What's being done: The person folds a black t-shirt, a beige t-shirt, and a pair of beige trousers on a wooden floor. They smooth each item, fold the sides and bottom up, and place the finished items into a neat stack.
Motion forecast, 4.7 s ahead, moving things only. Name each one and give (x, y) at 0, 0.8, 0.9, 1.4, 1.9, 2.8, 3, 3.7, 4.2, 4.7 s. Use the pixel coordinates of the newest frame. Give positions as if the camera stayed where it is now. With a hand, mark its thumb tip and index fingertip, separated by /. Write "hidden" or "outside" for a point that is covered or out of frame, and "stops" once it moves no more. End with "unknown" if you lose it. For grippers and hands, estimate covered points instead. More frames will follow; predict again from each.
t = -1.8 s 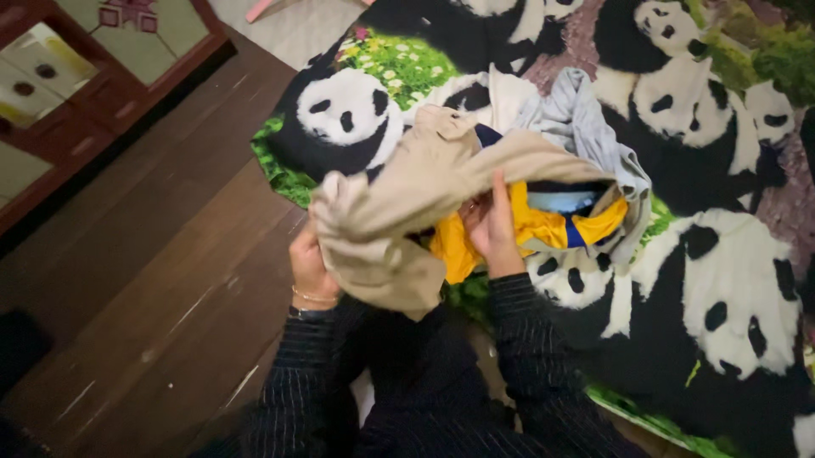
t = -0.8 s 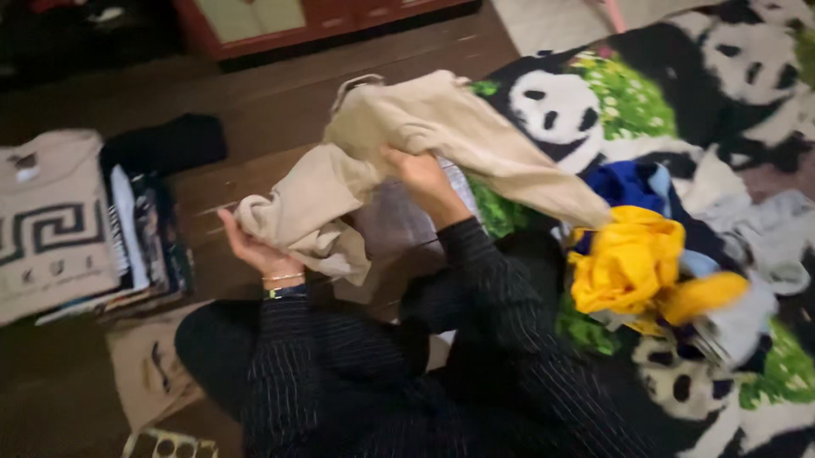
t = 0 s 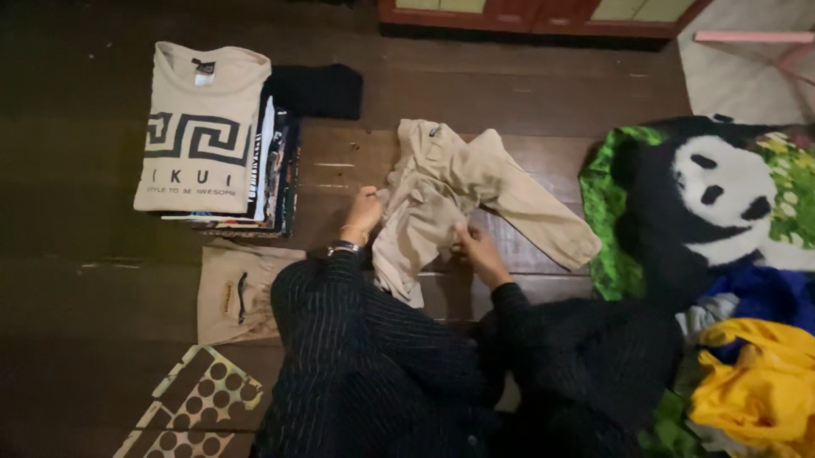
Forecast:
beige trousers: (448, 188) (479, 192) (475, 192) (493, 93) (458, 153) (455, 164) (450, 166) (450, 168) (465, 165) (448, 178)
left hand: (378, 194)/(379, 183) (442, 181)/(419, 177) (443, 191)/(425, 192) (385, 116)/(395, 99) (388, 200)/(379, 192) (391, 212)/(394, 203) (391, 219)/(391, 208) (411, 231)/(412, 218) (405, 185)/(402, 181) (403, 237)/(408, 232)
right hand: (459, 228)/(459, 230) (517, 223)/(557, 190) (508, 225)/(529, 199) (591, 145)/(602, 129) (550, 231)/(557, 208) (603, 216)/(611, 208) (589, 216)/(600, 212) (631, 216)/(643, 213) (656, 206)/(670, 198) (600, 262)/(607, 254)

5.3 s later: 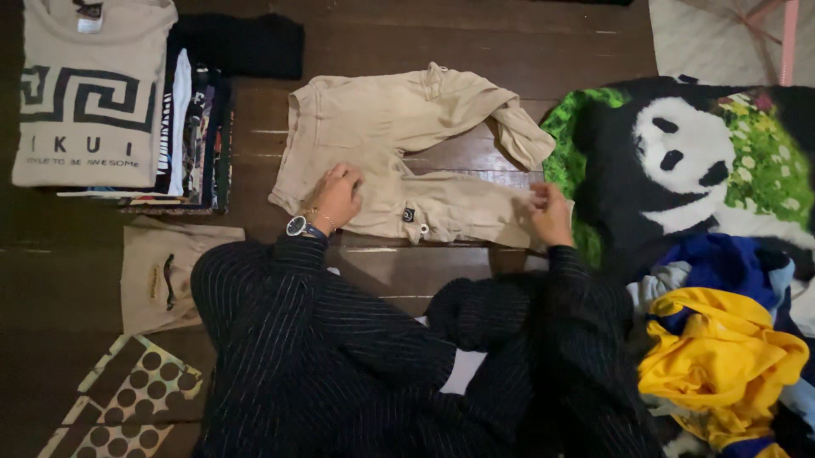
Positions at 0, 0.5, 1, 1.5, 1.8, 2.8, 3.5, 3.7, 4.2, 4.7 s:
beige trousers: (397, 158) (387, 159) (400, 162) (408, 161) (405, 160) (403, 159) (412, 157) (411, 157) (413, 155) (415, 177)
left hand: (355, 193)/(361, 180) (337, 160)/(340, 138) (353, 180)/(338, 148) (350, 181)/(335, 149) (353, 178)/(337, 149) (330, 86)/(322, 77) (318, 129)/(306, 112) (323, 126)/(308, 118) (304, 110)/(302, 102) (310, 175)/(299, 167)
right hand: (529, 201)/(533, 184) (541, 152)/(538, 140) (588, 146)/(592, 148) (557, 168)/(569, 158) (559, 151)/(561, 143) (599, 133)/(602, 125) (547, 170)/(545, 164) (570, 155)/(572, 149) (581, 151)/(587, 146) (564, 232)/(555, 227)

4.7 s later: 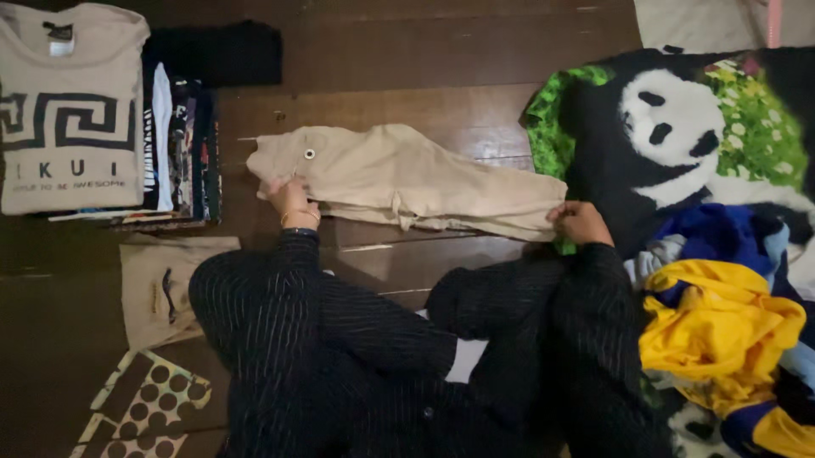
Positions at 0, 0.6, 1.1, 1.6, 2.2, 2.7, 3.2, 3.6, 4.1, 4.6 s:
left hand: (302, 183)/(290, 175) (303, 192)/(282, 173) (322, 191)/(276, 166) (407, 224)/(412, 210) (407, 207)/(411, 200) (404, 208)/(410, 197) (419, 217)/(417, 210) (415, 218)/(418, 211) (392, 196)/(373, 169) (297, 183)/(294, 185)
right hand: (561, 225)/(552, 221) (577, 208)/(575, 208) (555, 231)/(580, 215) (557, 227)/(573, 215) (579, 199)/(596, 178) (567, 206)/(578, 184) (553, 220)/(573, 198) (551, 215)/(574, 188) (539, 218)/(572, 213) (471, 240)/(474, 221)

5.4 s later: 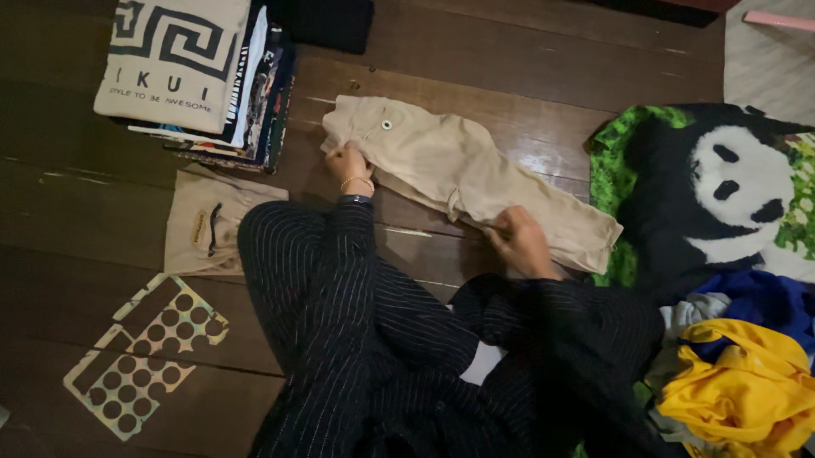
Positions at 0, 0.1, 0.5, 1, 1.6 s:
left hand: (354, 144)/(345, 142) (356, 140)/(342, 142) (351, 144)/(351, 145) (344, 152)/(344, 141) (341, 155)/(333, 145)
right hand: (489, 231)/(501, 225) (463, 225)/(474, 221) (443, 210)/(454, 209) (466, 214)/(472, 213) (462, 214)/(453, 204)

